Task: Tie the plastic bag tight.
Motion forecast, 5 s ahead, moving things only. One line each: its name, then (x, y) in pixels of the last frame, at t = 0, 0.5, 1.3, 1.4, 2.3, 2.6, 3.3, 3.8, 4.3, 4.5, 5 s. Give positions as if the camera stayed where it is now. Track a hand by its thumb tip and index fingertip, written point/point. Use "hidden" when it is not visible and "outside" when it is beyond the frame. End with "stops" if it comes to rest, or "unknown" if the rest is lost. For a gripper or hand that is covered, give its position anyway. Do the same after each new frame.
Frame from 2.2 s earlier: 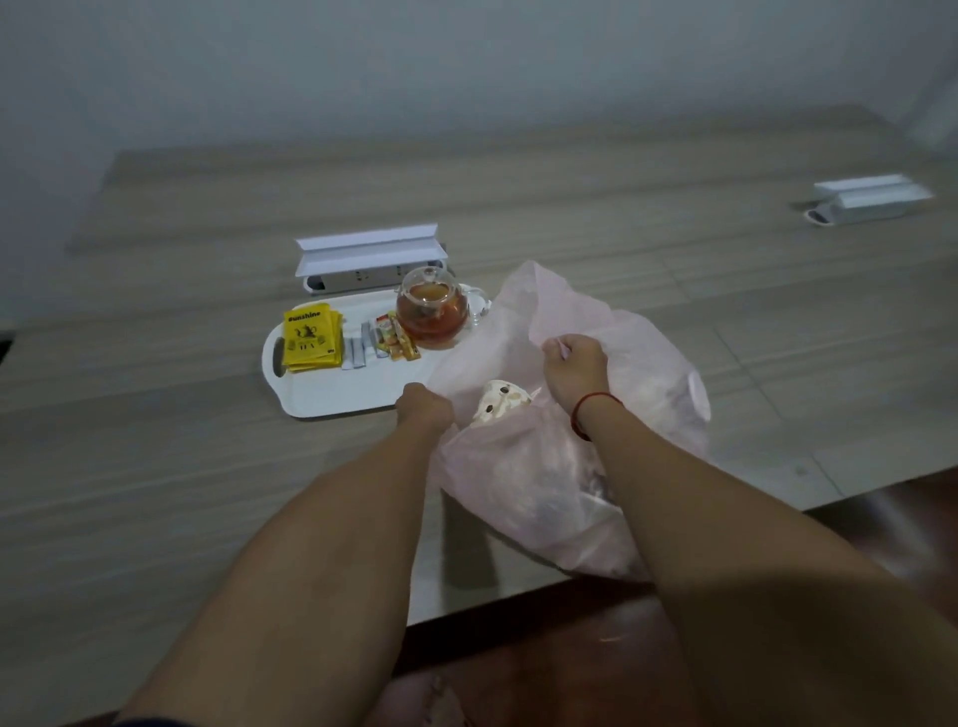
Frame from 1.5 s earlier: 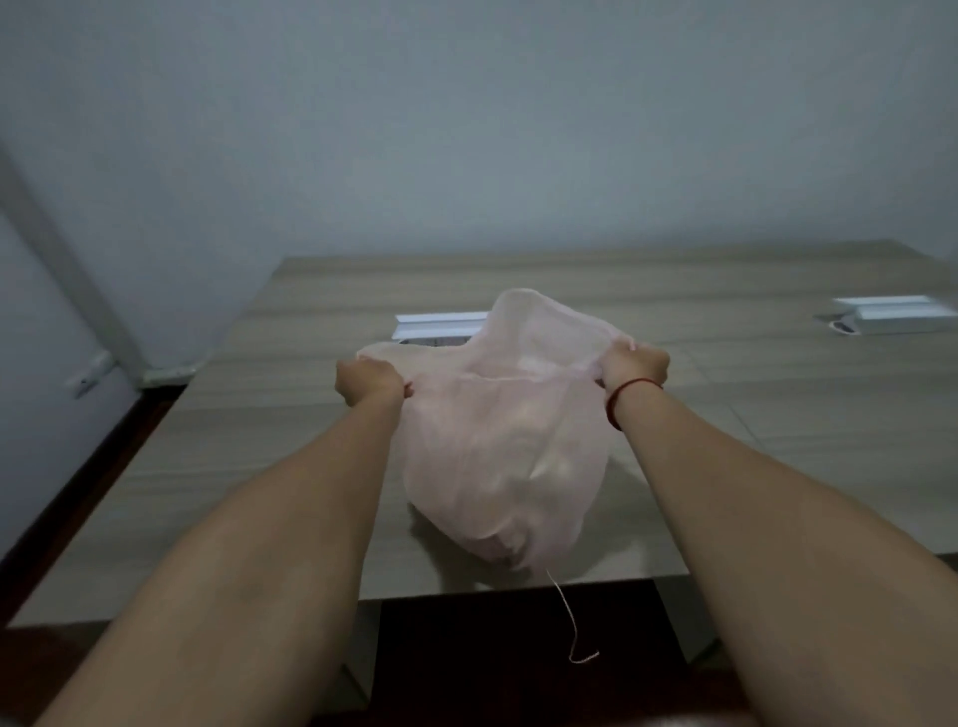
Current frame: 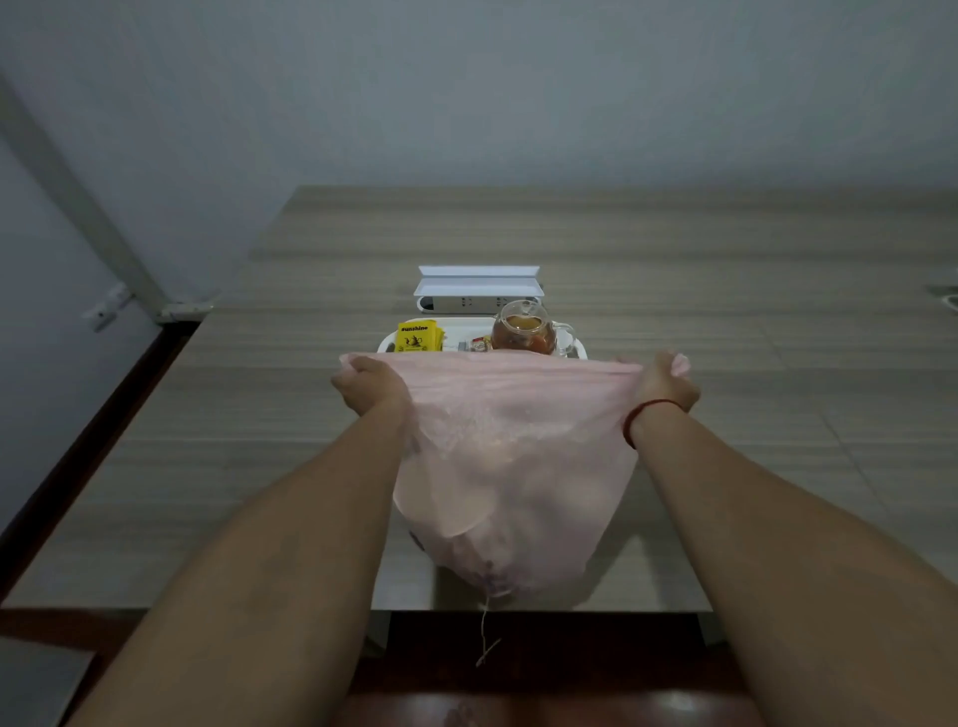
pink plastic bag: (512, 465) (510, 479) (518, 488) (520, 488) (524, 493) (525, 483) (524, 504) (528, 519) (525, 522) (521, 521) (515, 526)
left hand: (346, 360)/(352, 373) (352, 371)/(360, 383) (403, 373)/(398, 382) (408, 375)/(402, 379) (445, 406)/(449, 402) (430, 408)/(440, 397) (466, 420)/(459, 406) (492, 405)/(506, 390) (482, 382)/(476, 374) (488, 394)/(492, 416) (510, 386)/(475, 366)
right hand: (662, 351)/(644, 357) (605, 371)/(604, 407) (623, 391)/(610, 411) (631, 386)/(614, 404) (614, 405)/(590, 409) (611, 377)/(590, 391) (591, 391)/(572, 408) (534, 411)/(529, 434) (545, 397)/(539, 414) (536, 400)/(534, 418) (509, 390)/(502, 393)

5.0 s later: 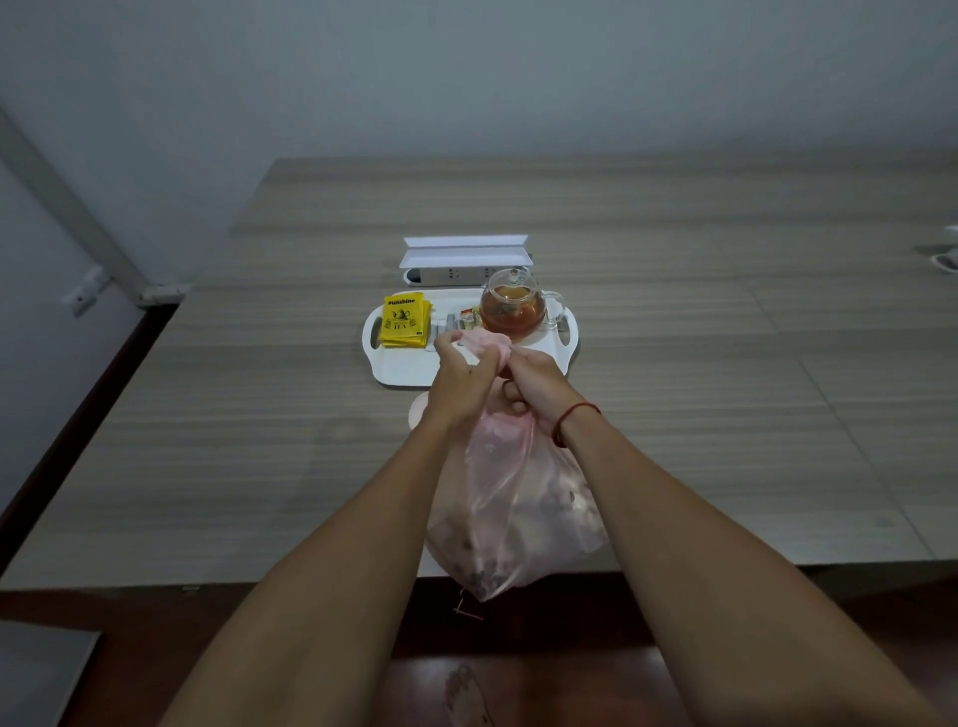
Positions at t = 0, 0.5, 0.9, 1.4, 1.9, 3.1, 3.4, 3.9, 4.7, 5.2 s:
pink plastic bag: (506, 492) (498, 488) (499, 480) (500, 469) (497, 472) (499, 459) (502, 456) (504, 447) (508, 454) (510, 456)
left hand: (497, 353)/(462, 334) (488, 330)/(497, 359) (467, 341)/(488, 337) (498, 376)/(490, 362) (476, 352)/(490, 356) (416, 380)/(409, 392) (410, 379)/(410, 392) (454, 344)/(449, 348) (477, 364)/(499, 377) (481, 367)/(503, 371)
right hand: (497, 357)/(490, 360) (477, 323)/(474, 356) (513, 325)/(485, 359) (519, 312)/(485, 339) (506, 321)/(484, 335) (537, 383)/(549, 401) (545, 375)/(547, 397) (488, 384)/(493, 389) (503, 372)/(498, 382) (504, 362)/(492, 374)

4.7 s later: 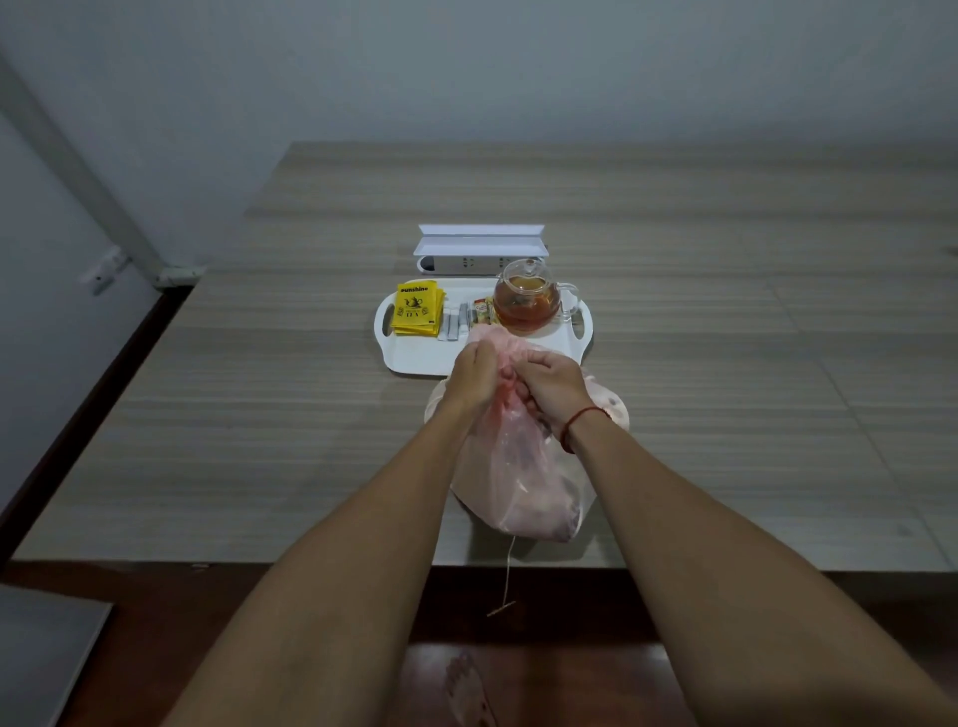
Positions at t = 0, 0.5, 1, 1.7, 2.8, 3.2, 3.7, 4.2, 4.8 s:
left hand: (489, 354)/(511, 368) (494, 357)/(516, 362) (514, 368)/(506, 349) (512, 355)/(517, 360) (507, 369)/(509, 377) (514, 393)/(506, 379) (486, 369)/(481, 357) (486, 356)/(485, 361) (487, 373)/(494, 382)
right hand: (516, 364)/(511, 373) (517, 353)/(505, 365) (517, 364)/(513, 372) (521, 353)/(509, 356) (532, 364)/(514, 374) (527, 357)/(512, 367) (519, 364)/(504, 375) (520, 352)/(501, 365) (532, 352)/(512, 364)

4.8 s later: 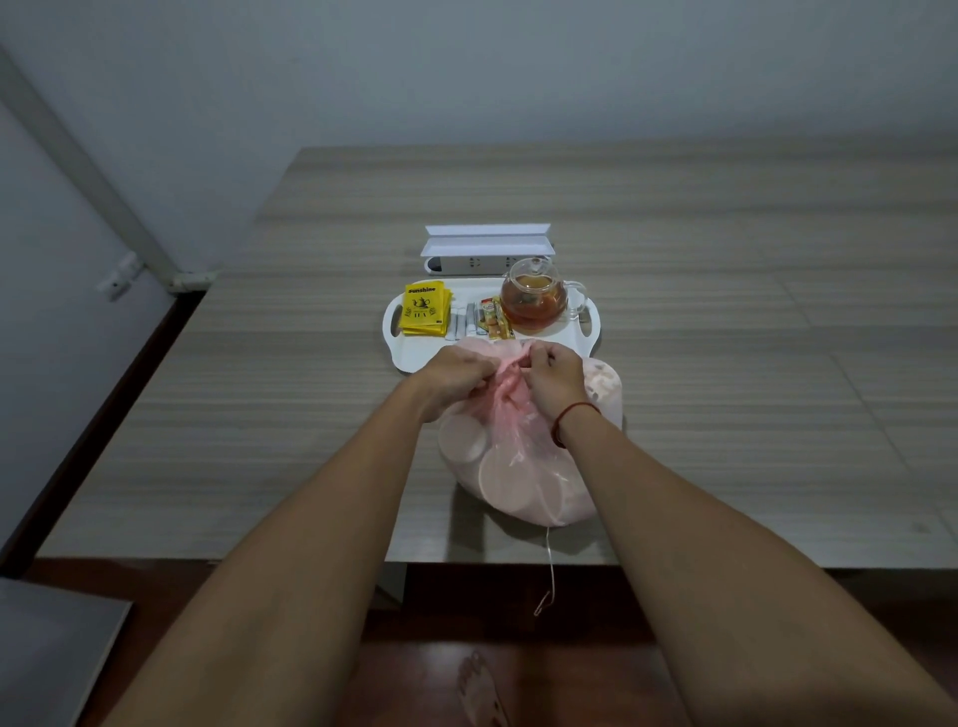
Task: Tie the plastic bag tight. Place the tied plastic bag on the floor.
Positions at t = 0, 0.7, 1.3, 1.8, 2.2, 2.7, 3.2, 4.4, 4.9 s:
pink plastic bag: (522, 436) (523, 426) (527, 427) (523, 429) (526, 413) (471, 348) (70, 448) hidden hidden
left hand: (494, 370)/(500, 379) (462, 376)/(457, 382) (440, 383)/(432, 393) (478, 377)/(464, 396) (472, 358)/(462, 386) (384, 309)/(377, 342) outside unknown
right hand: (539, 349)/(519, 362) (564, 368)/(550, 376) (597, 363)/(613, 369) (551, 377)/(570, 403) (568, 372)/(576, 398) (514, 299)/(552, 330) outside/(155, 381) unknown

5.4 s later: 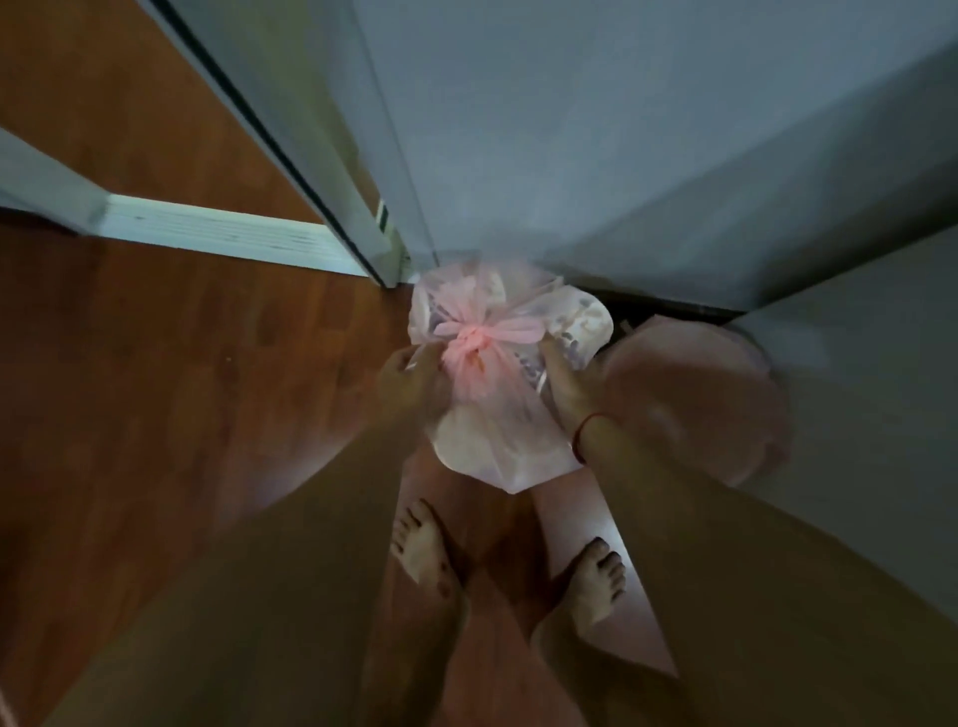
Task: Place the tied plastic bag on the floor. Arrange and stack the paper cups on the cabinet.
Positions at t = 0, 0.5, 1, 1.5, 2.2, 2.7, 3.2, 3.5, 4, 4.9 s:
pink plastic bag: (497, 375) (516, 370) (525, 378) (525, 378) hidden hidden hidden hidden hidden hidden
left hand: (442, 343)/(437, 347) (470, 343)/(470, 352) (538, 120)/(494, 154) unknown
right hand: (532, 330)/(547, 348) (547, 339)/(574, 333) (634, 133)/(668, 166) unknown

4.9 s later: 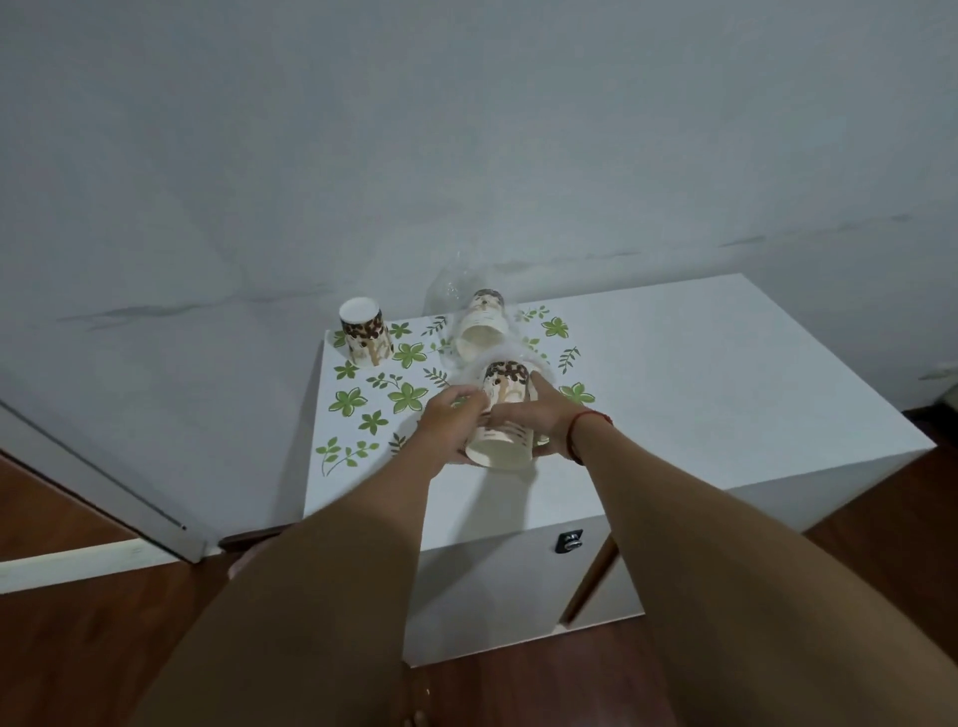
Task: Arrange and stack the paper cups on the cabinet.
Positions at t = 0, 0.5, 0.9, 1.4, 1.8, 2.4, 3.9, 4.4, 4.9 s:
stack of patterned paper cups: (504, 415) (438, 450) (359, 387) (472, 428) (420, 462) (336, 258) (365, 328) stops
clear plastic cup sleeve: (482, 327) (482, 327) (482, 327) (482, 327) (482, 327) (482, 327) (482, 327) (488, 278) (507, 282)
stack of patterned paper cups: (484, 322) (484, 322) (484, 322) (484, 322) (484, 322) (484, 322) (484, 322) (484, 322) (497, 273)
left hand: (483, 399)/(487, 393) (416, 418)/(424, 412) (336, 340)/(347, 360) (460, 388)/(465, 407) (410, 430)/(415, 436) (302, 217)/(318, 230) (434, 346)/(432, 356) (455, 317)/(460, 340) (489, 310)/(495, 336)
right hand: (485, 416)/(510, 388) (425, 481)/(423, 440) (350, 354)/(358, 365) (470, 401)/(477, 414) (406, 450)/(417, 451) (317, 290)/(342, 223) (491, 409)/(490, 372) (509, 335)/(512, 306) (538, 327)/(552, 322)

